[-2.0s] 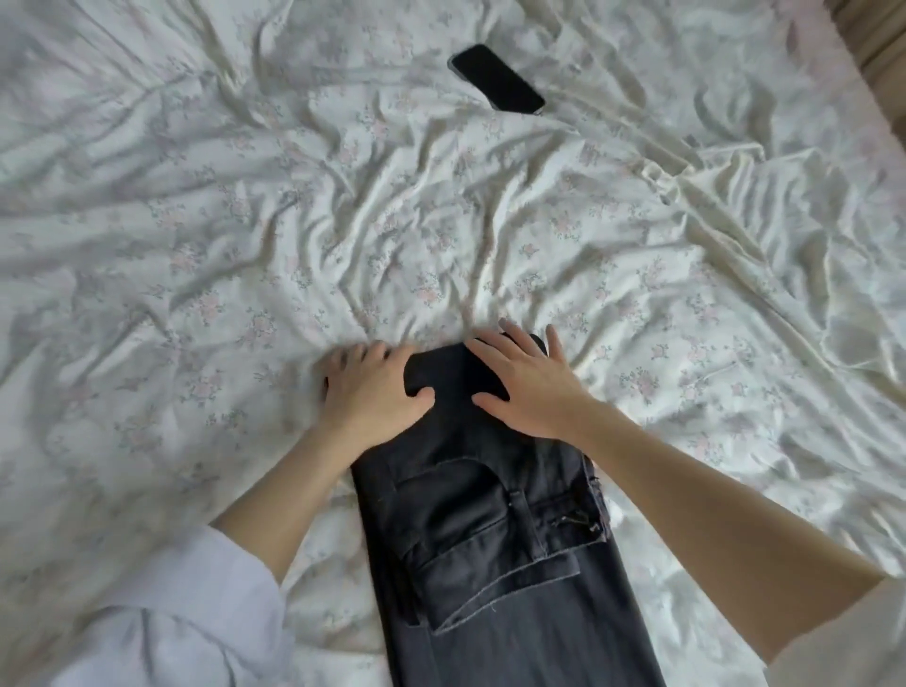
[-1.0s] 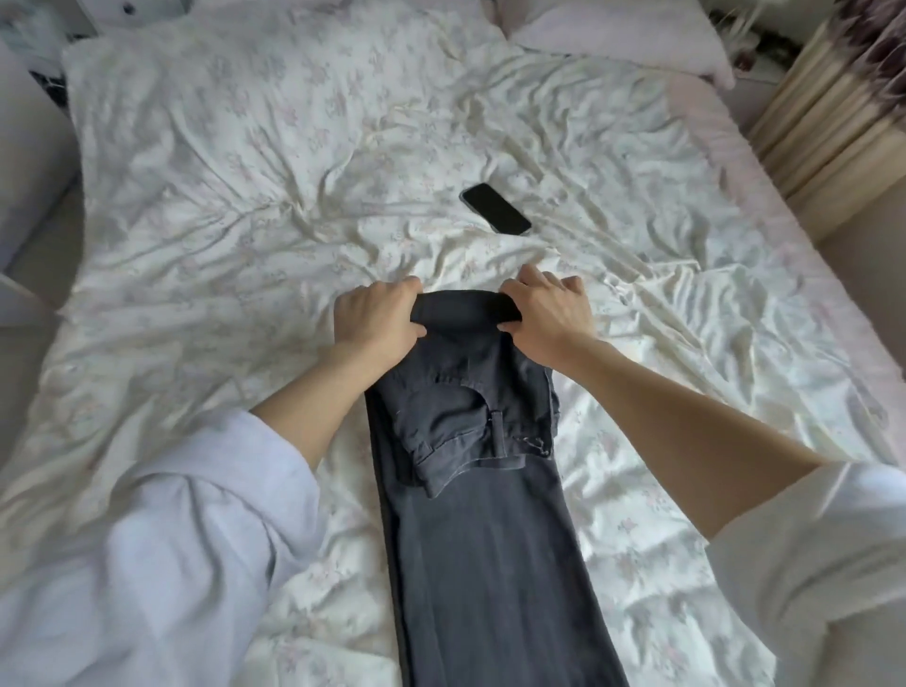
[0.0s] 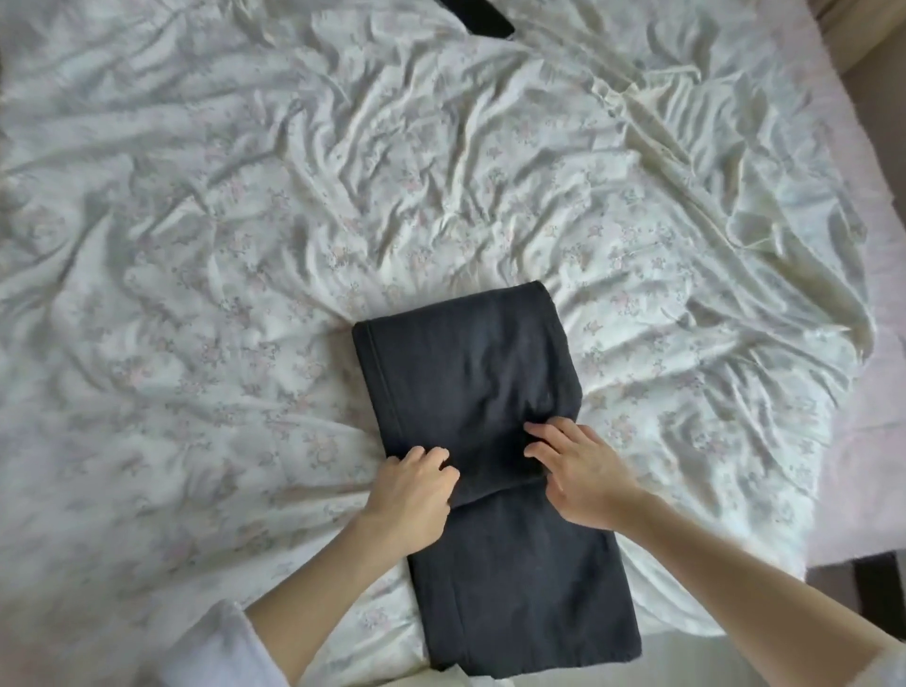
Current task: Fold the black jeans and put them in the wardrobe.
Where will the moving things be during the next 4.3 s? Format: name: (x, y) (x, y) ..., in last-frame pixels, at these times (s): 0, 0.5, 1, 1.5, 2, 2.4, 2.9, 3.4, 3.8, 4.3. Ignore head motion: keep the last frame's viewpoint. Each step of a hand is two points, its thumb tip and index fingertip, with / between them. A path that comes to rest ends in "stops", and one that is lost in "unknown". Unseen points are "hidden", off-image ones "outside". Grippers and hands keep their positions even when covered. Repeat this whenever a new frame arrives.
black jeans: (493, 475) (493, 457) (486, 434) (473, 342) (486, 391) (473, 426) (466, 442) (468, 430) (471, 436) (488, 430)
left hand: (441, 490)/(449, 471) (429, 357)/(411, 313) (420, 362)/(407, 305) (412, 208)/(401, 162) (404, 359)/(414, 297) (406, 578)/(435, 547) (450, 389)/(450, 344) (451, 361)/(446, 316) (487, 357)/(482, 333) (440, 373)/(421, 336)
right hand: (558, 495)/(533, 466) (506, 363)/(504, 324) (498, 338)/(486, 300) (498, 188)/(505, 155) (556, 337)/(558, 289) (562, 551)/(534, 503) (488, 416)/(489, 377) (517, 487)/(538, 452) (500, 491)/(537, 497) (558, 475)/(614, 461)

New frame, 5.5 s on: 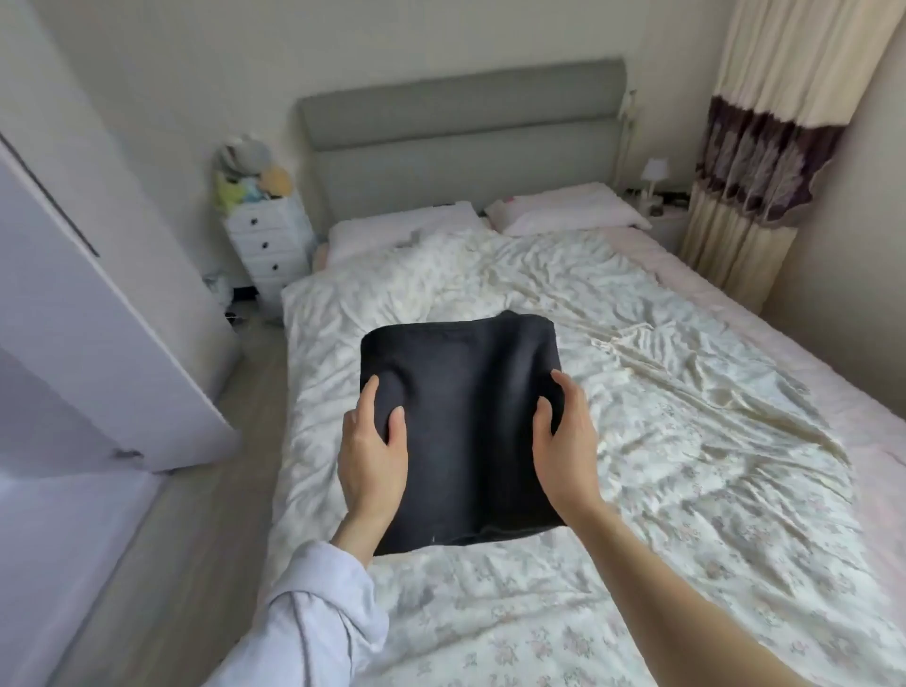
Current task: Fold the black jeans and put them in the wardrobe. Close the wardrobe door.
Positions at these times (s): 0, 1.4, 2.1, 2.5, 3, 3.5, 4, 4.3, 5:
black jeans: (464, 429) outside outside outside outside outside outside outside outside
left hand: (396, 406)/(373, 373) outside outside unknown
right hand: (542, 397)/(550, 366) outside outside outside outside outside outside outside outside

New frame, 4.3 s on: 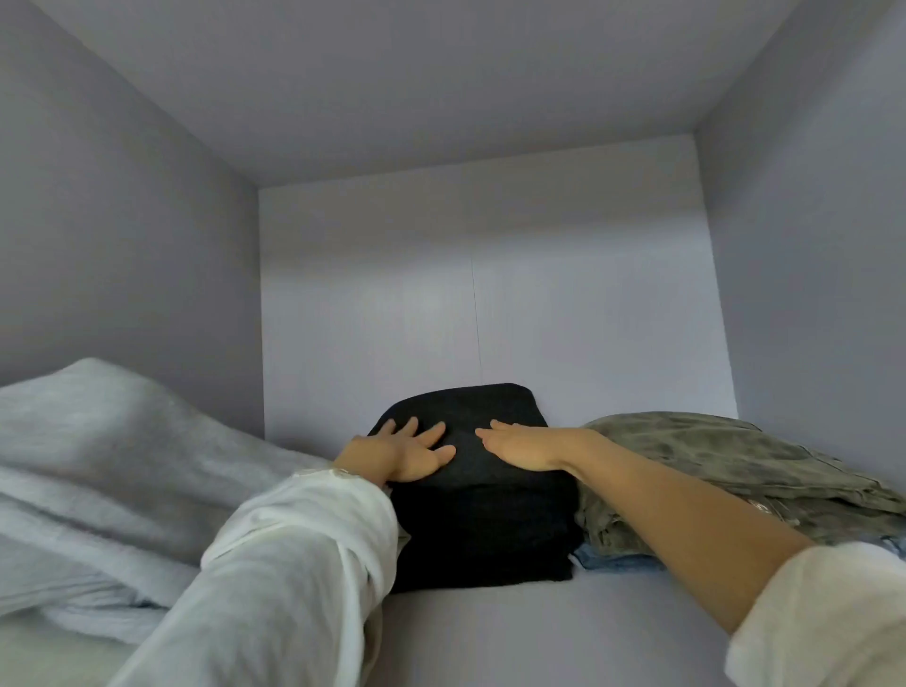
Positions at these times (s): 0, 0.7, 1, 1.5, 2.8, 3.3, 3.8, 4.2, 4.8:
black jeans: (464, 436) (422, 479) stops
left hand: (450, 442)/(437, 415) (556, 493)/(559, 390) unknown
right hand: (480, 441)/(478, 432) (893, 606)/(789, 552) unknown

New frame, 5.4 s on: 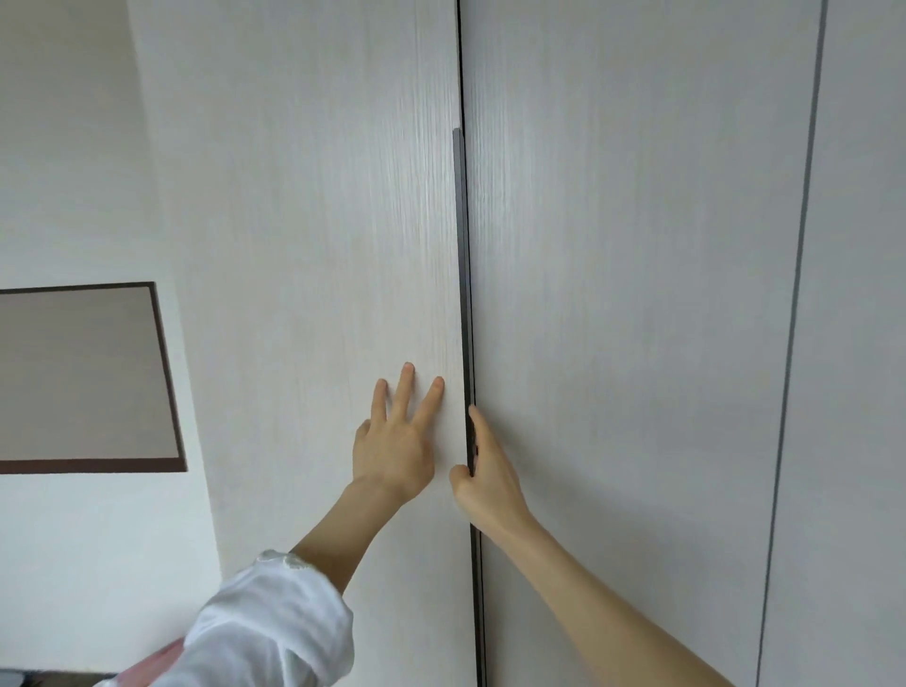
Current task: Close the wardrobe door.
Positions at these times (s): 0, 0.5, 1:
wardrobe door with long black handle: (326, 347) (338, 353) (330, 323)
left hand: (419, 435)/(436, 371) (425, 425)/(435, 368) (434, 412)/(424, 330)
right hand: (459, 467)/(469, 401) (466, 441)/(472, 392) (476, 419)/(473, 361)

